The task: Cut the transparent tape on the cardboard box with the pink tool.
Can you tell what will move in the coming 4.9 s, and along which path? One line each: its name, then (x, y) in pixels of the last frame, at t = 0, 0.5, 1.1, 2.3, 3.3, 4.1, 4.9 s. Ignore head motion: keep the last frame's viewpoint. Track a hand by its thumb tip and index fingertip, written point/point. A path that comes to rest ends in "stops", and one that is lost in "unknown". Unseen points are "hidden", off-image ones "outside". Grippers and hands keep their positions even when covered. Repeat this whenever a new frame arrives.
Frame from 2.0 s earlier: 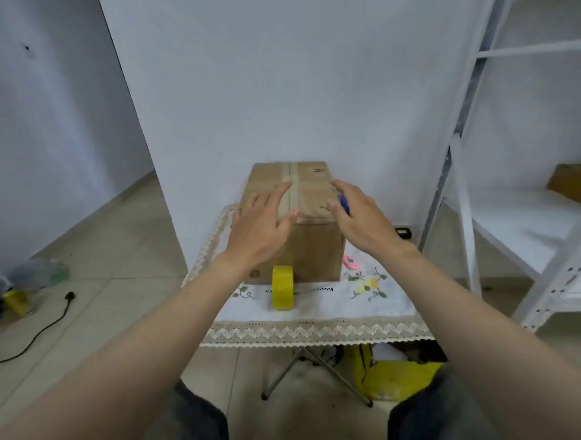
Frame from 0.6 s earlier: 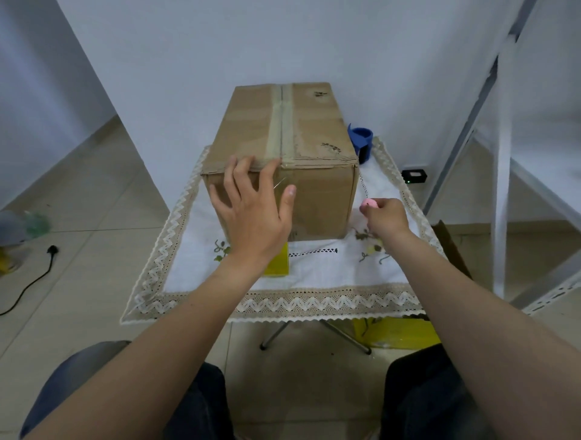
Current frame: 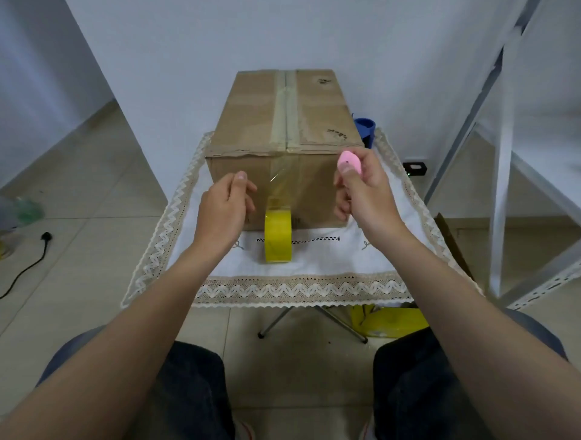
small pink cutter: (350, 164) (304, 197) (298, 204) (287, 210) (287, 209) (307, 211) (360, 222)
left hand: (239, 172)/(256, 192) (278, 219)/(273, 199) (281, 228)/(277, 204) (288, 232)/(287, 213) (289, 232)/(287, 213) (292, 230)/(286, 211) (292, 234)/(286, 216)
right hand: (346, 170)/(341, 159) (298, 200)/(301, 197) (289, 210)/(299, 199) (279, 215)/(284, 209) (275, 212)/(281, 207) (297, 213)/(307, 213) (354, 228)/(364, 212)

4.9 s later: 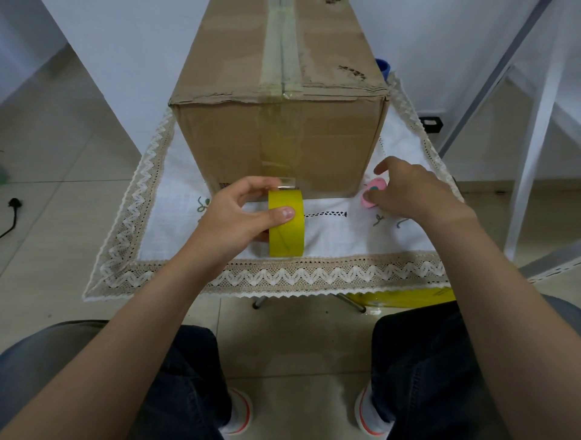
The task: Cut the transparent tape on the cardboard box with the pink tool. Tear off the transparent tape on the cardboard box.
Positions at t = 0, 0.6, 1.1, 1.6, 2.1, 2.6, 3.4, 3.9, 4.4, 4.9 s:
yellow tape roll: (286, 222) (288, 229) (352, 214) (407, 179) (414, 161) (403, 151) stops
left hand: (290, 210)/(283, 185) (294, 217)/(284, 184) (285, 193)/(288, 186) (280, 181)/(287, 189) (282, 179)/(289, 186) (280, 183)/(284, 191) (283, 179)/(286, 181) (281, 177)/(284, 178) stops
right hand: (365, 198)/(376, 178) (286, 207)/(296, 227) (332, 201)/(353, 213) (389, 183)/(398, 182) (396, 172)/(399, 173) (402, 113)/(408, 101) (268, 85)/(261, 71) (266, 130)/(267, 75) (254, 116)/(263, 73) (259, 104)/(266, 73)

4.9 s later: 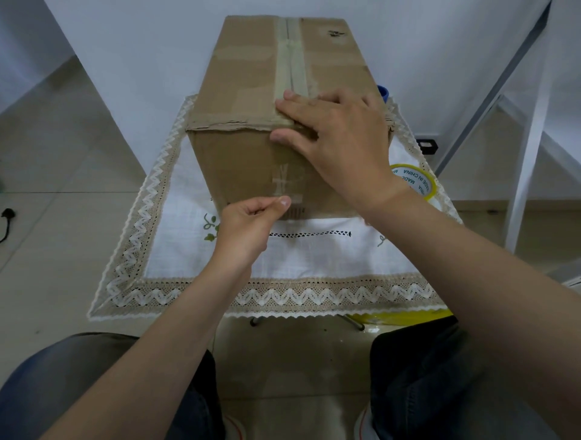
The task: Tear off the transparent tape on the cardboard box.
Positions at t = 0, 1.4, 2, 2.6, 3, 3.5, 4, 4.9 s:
right hand: (272, 130)/(278, 100) (288, 166)/(301, 98) (298, 173)/(302, 105) (299, 172)/(310, 109) (293, 169)/(311, 112) (280, 157)/(315, 115) (272, 163)/(318, 119) (270, 178)/(318, 111)

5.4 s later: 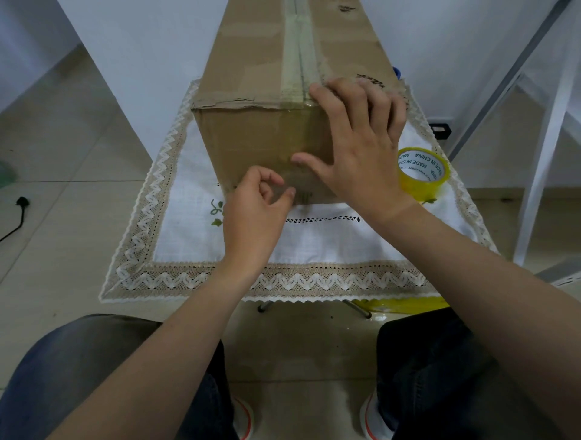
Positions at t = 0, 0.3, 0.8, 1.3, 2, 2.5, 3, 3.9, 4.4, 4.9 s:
left hand: (293, 187)/(281, 186) (283, 175)/(277, 157) (300, 100)/(285, 91) (289, 100)/(285, 82) (303, 119)/(282, 98) (295, 111)/(277, 96) (294, 164)/(264, 94) (291, 162)/(263, 89) (296, 160)/(270, 94) (294, 153)/(270, 94)
right hand: (291, 160)/(325, 89) (305, 172)/(327, 85) (306, 102)/(317, 94) (308, 99)/(310, 91) (284, 105)/(314, 106) (295, 110)/(315, 101) (296, 169)/(321, 95) (306, 165)/(324, 93) (296, 155)/(318, 97) (299, 152)/(323, 96)

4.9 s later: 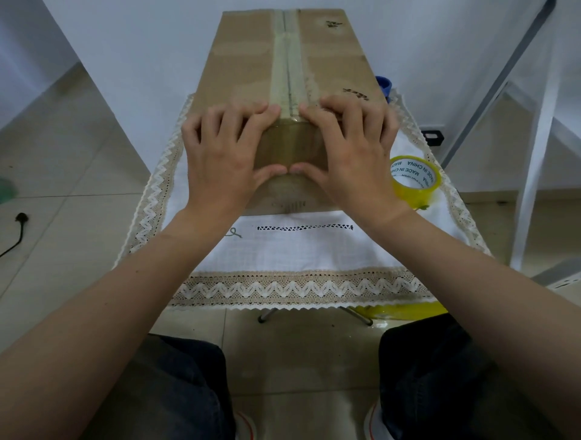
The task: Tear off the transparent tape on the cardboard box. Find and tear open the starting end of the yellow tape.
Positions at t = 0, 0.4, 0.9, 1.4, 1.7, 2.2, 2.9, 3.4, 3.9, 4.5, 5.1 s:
yellow tape roll: (414, 180) (414, 180) (414, 180) (405, 174) (409, 166) (353, 202) (310, 220) (306, 222) (305, 221) stops
left hand: (288, 166)/(263, 109) (277, 192)/(262, 106) (298, 155)/(276, 118) (351, 173)/(343, 186) (350, 184)/(344, 195) (344, 189)/(352, 204) (316, 226)/(318, 217) (321, 237)/(307, 236) stops
right hand: (293, 164)/(314, 110) (303, 188)/(316, 109) (357, 169)/(356, 146) (400, 186)/(390, 166) (407, 167)/(399, 157) (360, 181)/(362, 171) (323, 213)/(329, 204) (335, 221)/(340, 214) (334, 224)/(339, 223) (332, 222)/(341, 219) (331, 221)/(339, 215)

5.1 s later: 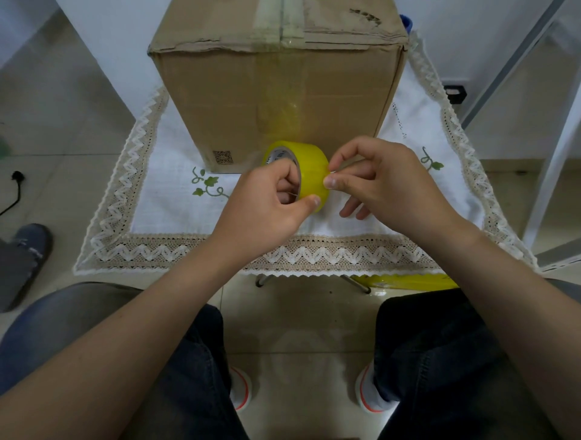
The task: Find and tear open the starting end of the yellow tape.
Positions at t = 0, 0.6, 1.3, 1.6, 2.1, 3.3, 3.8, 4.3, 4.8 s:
right hand: (327, 180)/(336, 174) (328, 177)/(336, 165) (329, 176)/(336, 162) (329, 177)/(336, 176) (329, 176)/(334, 172) (332, 171)/(332, 160) (341, 175)/(339, 178) (342, 169)/(345, 176) (338, 166)/(339, 175)

